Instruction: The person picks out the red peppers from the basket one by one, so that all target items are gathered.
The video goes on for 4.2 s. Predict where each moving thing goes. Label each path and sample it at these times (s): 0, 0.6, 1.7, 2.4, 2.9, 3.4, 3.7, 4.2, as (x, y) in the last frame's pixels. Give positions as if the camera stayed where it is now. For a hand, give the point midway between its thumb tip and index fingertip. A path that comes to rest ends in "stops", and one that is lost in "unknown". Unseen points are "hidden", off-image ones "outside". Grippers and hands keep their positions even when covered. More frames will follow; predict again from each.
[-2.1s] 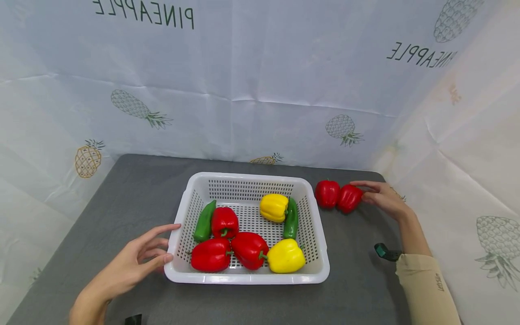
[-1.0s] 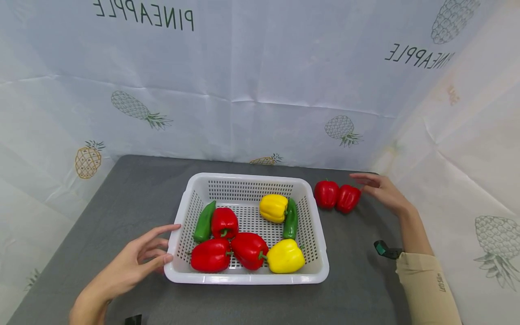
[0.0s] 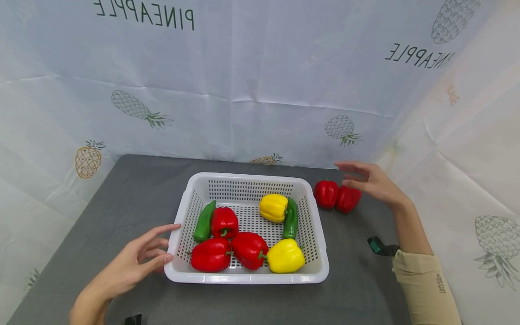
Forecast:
right hand: (341, 174) (320, 170) (254, 181) (233, 194) (225, 210) (222, 219) stops

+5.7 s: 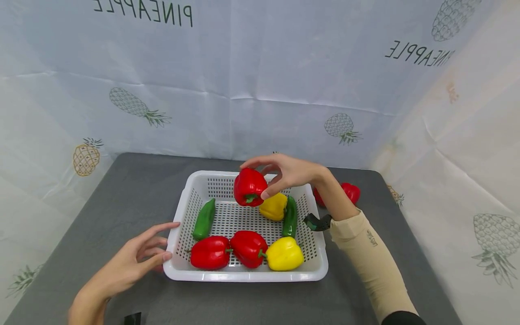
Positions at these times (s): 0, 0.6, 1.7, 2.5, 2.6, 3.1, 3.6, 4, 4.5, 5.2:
red bell pepper: (250, 187) (274, 179) (334, 177) (363, 188) (365, 191) (370, 203) (370, 209) stops
right hand: (252, 185) (278, 177) (342, 173) (374, 187) (375, 189) (380, 201) (378, 208) (377, 212) (376, 213) (374, 209)

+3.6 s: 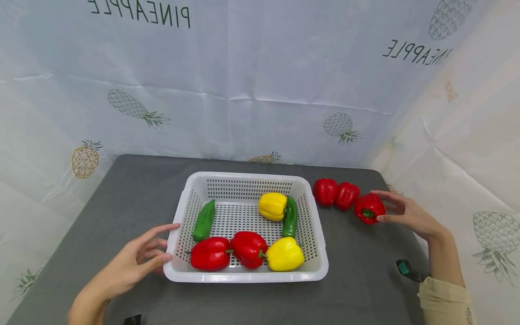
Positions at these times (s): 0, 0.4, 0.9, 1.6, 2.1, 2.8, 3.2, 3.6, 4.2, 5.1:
right hand: (378, 207) (377, 211) (376, 212) (374, 208) (374, 205) (369, 202) (370, 202) (370, 202) (369, 208) (370, 212)

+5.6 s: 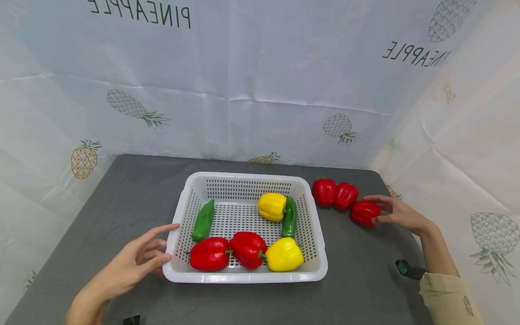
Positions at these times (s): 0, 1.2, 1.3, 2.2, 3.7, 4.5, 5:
red bell pepper: (366, 213) (364, 209) (364, 208) (364, 206) (364, 198) stops
right hand: (370, 212) (368, 206) (368, 205) (372, 199) (365, 197) (345, 191) (345, 192)

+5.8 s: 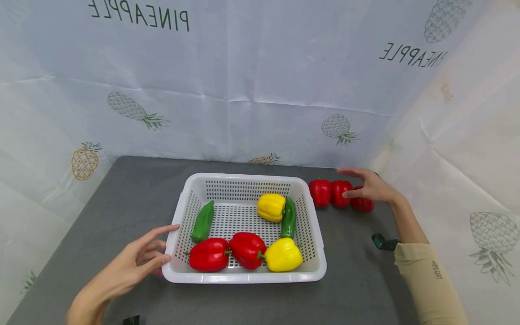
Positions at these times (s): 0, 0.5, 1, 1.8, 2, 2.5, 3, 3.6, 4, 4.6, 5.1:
red bell pepper: (248, 250) (248, 250) (248, 250) (248, 250) (248, 250) (248, 250) (247, 250) (246, 251) (245, 245) (249, 231) (264, 221)
right hand: (343, 184) (326, 176) (296, 179) (249, 208) (242, 219) (240, 237) (243, 241) (244, 247) (243, 241) (251, 226) (266, 215)

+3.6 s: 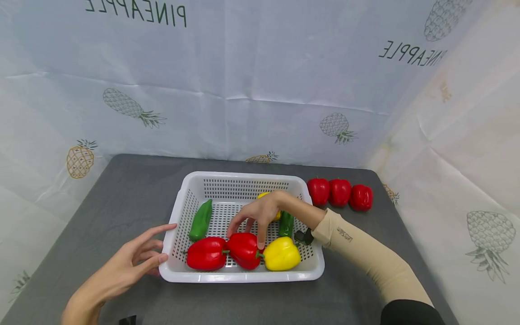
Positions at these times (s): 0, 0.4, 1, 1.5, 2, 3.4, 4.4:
red bell pepper: (245, 250) (243, 245) (247, 230) (262, 220) (285, 210) (333, 215) (329, 223)
right hand: (242, 246) (241, 241) (249, 226) (265, 214) (289, 205) (339, 213) (333, 222)

